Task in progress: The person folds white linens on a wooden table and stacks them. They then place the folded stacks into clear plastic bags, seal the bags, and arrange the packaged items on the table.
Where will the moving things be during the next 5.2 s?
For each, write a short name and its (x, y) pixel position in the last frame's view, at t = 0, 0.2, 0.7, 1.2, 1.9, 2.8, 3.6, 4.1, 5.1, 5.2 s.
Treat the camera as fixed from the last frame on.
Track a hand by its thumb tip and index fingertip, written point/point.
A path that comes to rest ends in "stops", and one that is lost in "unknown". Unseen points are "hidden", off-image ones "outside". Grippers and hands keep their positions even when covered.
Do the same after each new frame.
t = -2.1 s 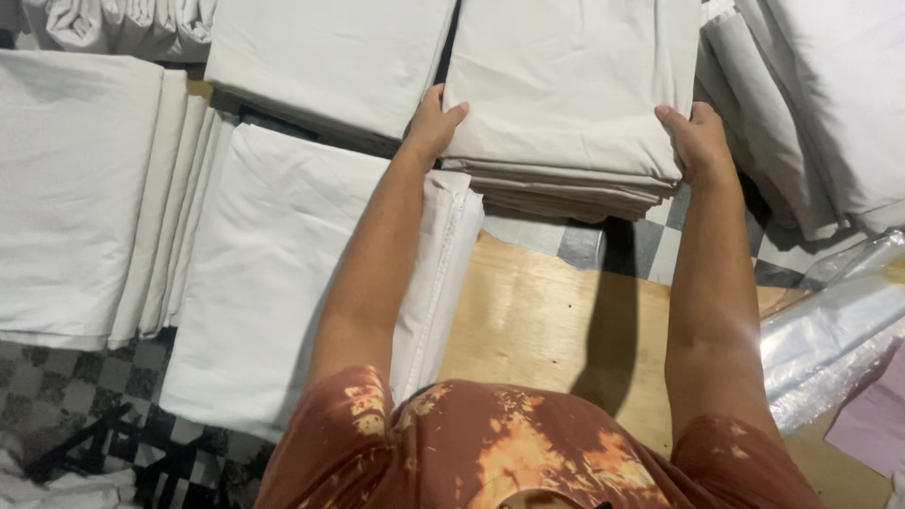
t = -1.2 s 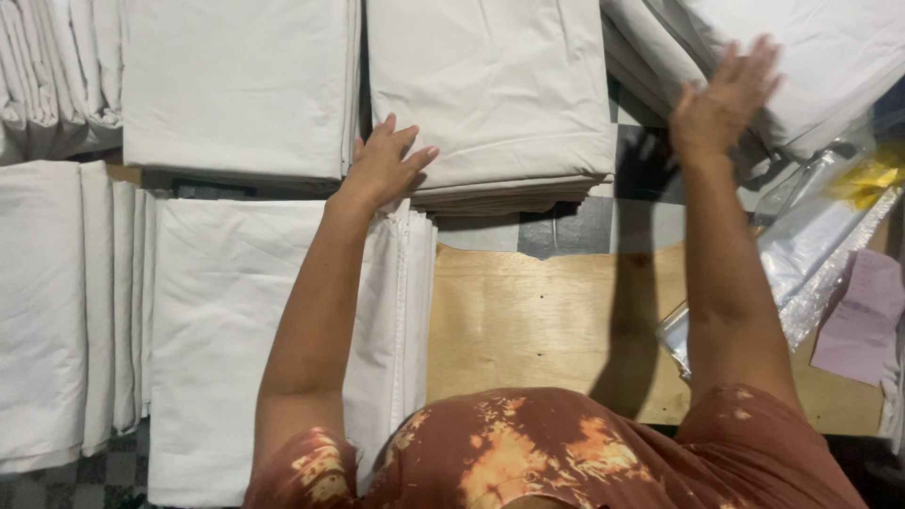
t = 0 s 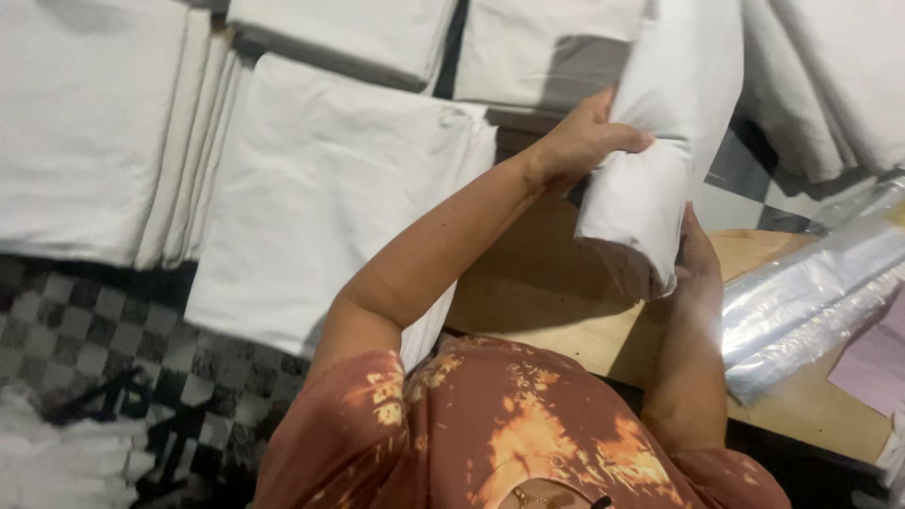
folded white linen: (662, 141) (604, 160) (284, 249) (282, 259) (335, 224) (288, 228) (347, 218) (331, 219) (408, 188) (404, 180)
left hand: (645, 143)/(656, 98) (551, 170)/(574, 114) (195, 249)/(211, 211) (189, 282)/(194, 251) (247, 292)/(226, 241) (276, 305)/(279, 279) (296, 303)/(298, 273) (265, 304)/(274, 266) (127, 245)/(108, 220) (91, 245)/(56, 220)
right hand: (687, 203)/(656, 203) (654, 222)/(654, 192) (440, 266)/(449, 246) (423, 304)/(442, 286) (414, 183)/(456, 138) (250, 278)/(270, 232) (290, 277)/(333, 233) (287, 313)/(312, 306) (478, 261)/(485, 242) (466, 243)/(479, 218)

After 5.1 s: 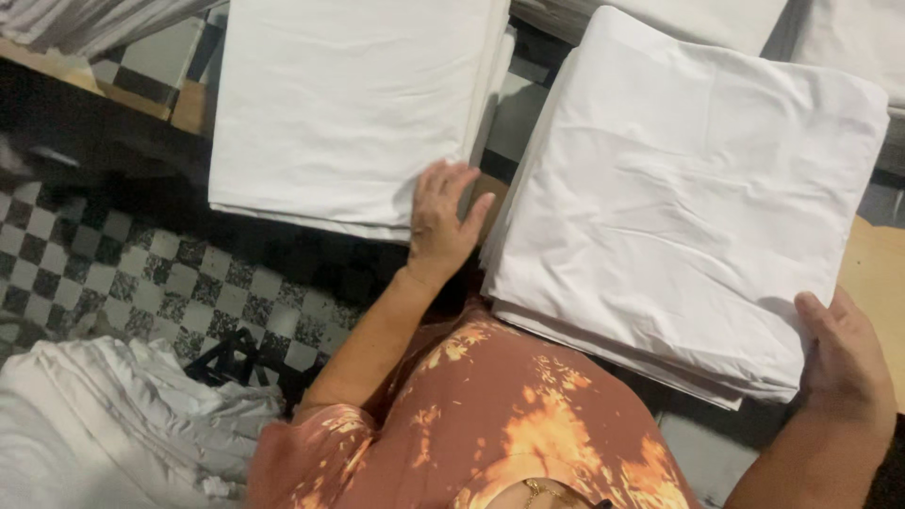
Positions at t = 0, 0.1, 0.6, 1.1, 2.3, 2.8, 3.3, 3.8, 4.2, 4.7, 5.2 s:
folded white linen: (686, 205) (687, 196) (711, 203) (630, 212) (585, 211) (623, 209) (856, 261) (869, 286) (741, 232) stops
stack of folded white linens: (353, 106) (353, 106) (353, 106) (313, 97) (328, 95) (328, 95) (328, 95) (346, 125) (329, 98) (364, 116) (341, 92)
left hand: (491, 197)/(476, 171) (459, 189)/(438, 161) (457, 225)/(455, 171) (328, 152)/(304, 101) (436, 232)/(431, 213) (478, 221)/(478, 201) (439, 219)/(451, 214) (339, 215)/(367, 187) (300, 209)/(337, 184) (243, 200)/(291, 166) (234, 148)/(271, 121)
right hand: (799, 295)/(786, 277) (789, 274)/(794, 253) (817, 272)/(834, 281) (375, 245)/(411, 208) (669, 315)/(708, 303) (693, 283)/(720, 257) outside (827, 202)/(835, 182) (444, 153)/(444, 148) (448, 154)/(452, 159) (429, 104)/(427, 103)

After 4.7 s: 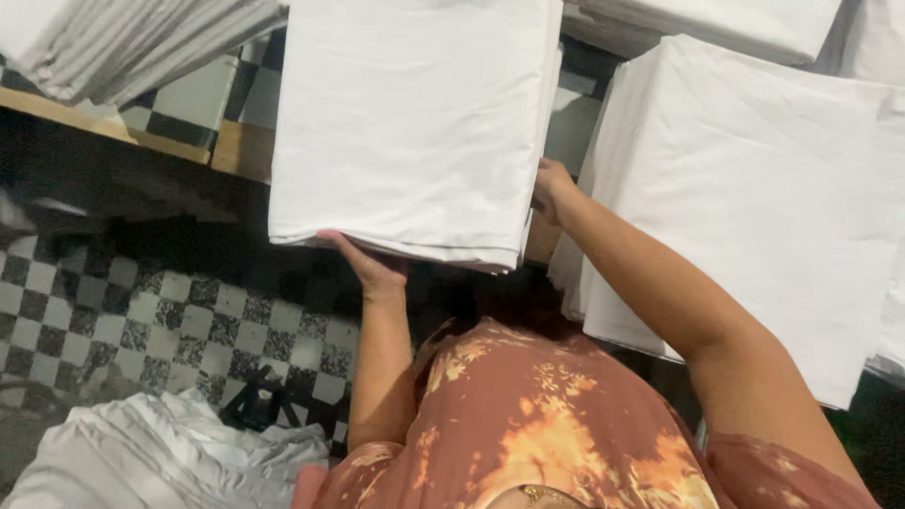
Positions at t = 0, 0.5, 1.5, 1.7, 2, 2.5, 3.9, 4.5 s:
folded off-white linen: hidden (528, 142) outside outside outside outside (887, 16) outside
stack of folded white linens: (413, 127) (397, 108) (370, 77) (366, 57) (413, 10) stops
left hand: (321, 234)/(355, 191) (316, 185)/(343, 149) (396, 200)/(388, 196) (416, 203)/(382, 205) (471, 197)/(401, 187) (780, 54)/(750, 10) outside outside
right hand: (513, 161)/(512, 165) (513, 118)/(506, 116) (830, 92)/(837, 94) (821, 9)/(822, 15) outside outside outside outside

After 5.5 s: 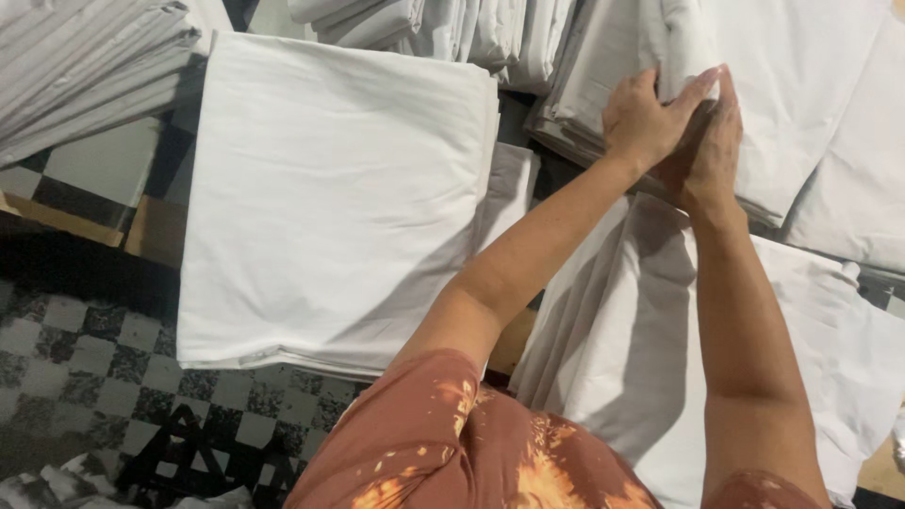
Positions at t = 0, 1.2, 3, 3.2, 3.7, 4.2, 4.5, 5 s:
folded white linen: (855, 368) (855, 368) (413, 170) (324, 151) (325, 141) (317, 164) (367, 162) (336, 171)
folded off-white linen: (756, 92) (626, 35) stops
stack of folded white linens: (332, 205) (332, 205) (332, 205) (332, 205) (332, 205) (322, 326) (339, 313) (325, 314)
left hand: (703, 85)/(653, 90) (680, 101)/(661, 37) (208, 150)/(211, 102) (189, 166)/(189, 151) (172, 169)/(189, 170) (151, 169)/(199, 157) (220, 153)/(239, 165) (155, 196)/(203, 199)
right hand: (708, 113)/(721, 79) (765, 289)/(811, 269) (540, 144)/(540, 125) (428, 197)/(434, 198) (430, 186)/(444, 198) (419, 200)/(441, 177) (477, 216)/(482, 212) (472, 255)/(461, 258)

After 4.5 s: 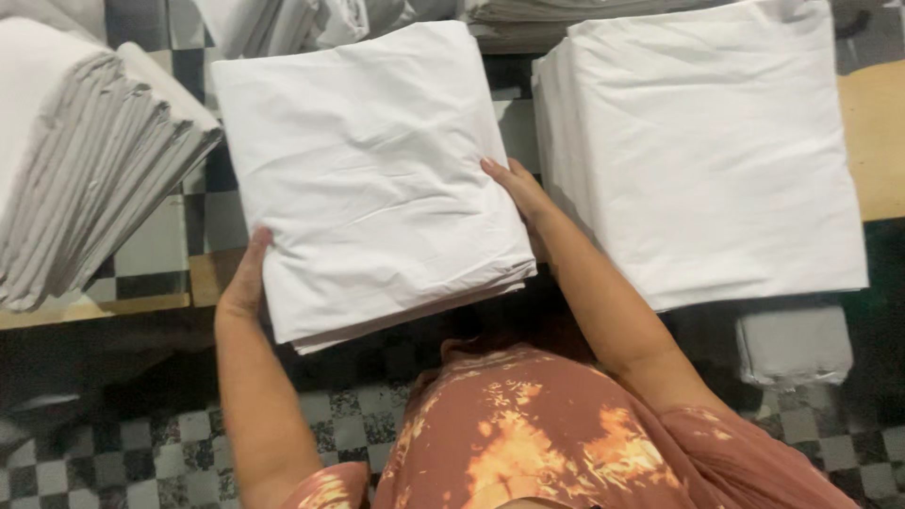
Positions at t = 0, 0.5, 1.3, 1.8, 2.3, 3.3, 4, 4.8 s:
folded white linen: (375, 181) (355, 204) (339, 174) (362, 153) (362, 153) hidden hidden hidden
stack of folded white linens: (417, 311) (411, 318) (447, 153) stops
left hand: (262, 229)/(281, 238) (235, 291)/(270, 282) (425, 230)/(364, 204) (665, 192)/(629, 136) (720, 151)/(663, 104) outside outside outside
right hand: (482, 160)/(487, 161) (496, 194)/(491, 209) (508, 286)/(496, 237) (786, 127)/(817, 66) outside outside outside outside

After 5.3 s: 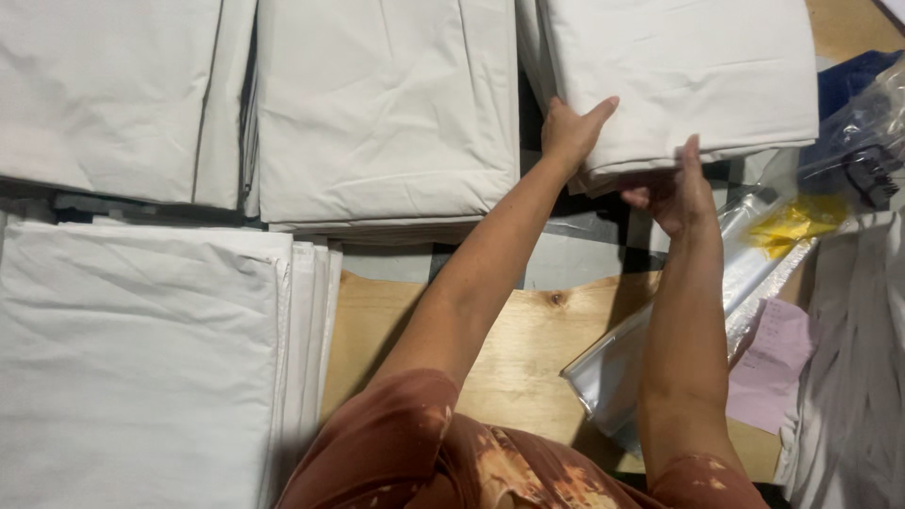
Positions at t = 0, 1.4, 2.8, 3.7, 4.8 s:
pile of folded white linens: (676, 78) (665, 61) (576, 247) (576, 247) hidden
clear plastic bag: hidden hidden (661, 382) (615, 440) outside
left hand: (618, 98)/(570, 103) (570, 135)/(547, 133) (567, 461)/(574, 453) (583, 427)/(597, 388) outside
right hand: (698, 138)/(672, 155) (741, 65)/(789, 93) (612, 419)/(619, 422) outside outside/(492, 500)

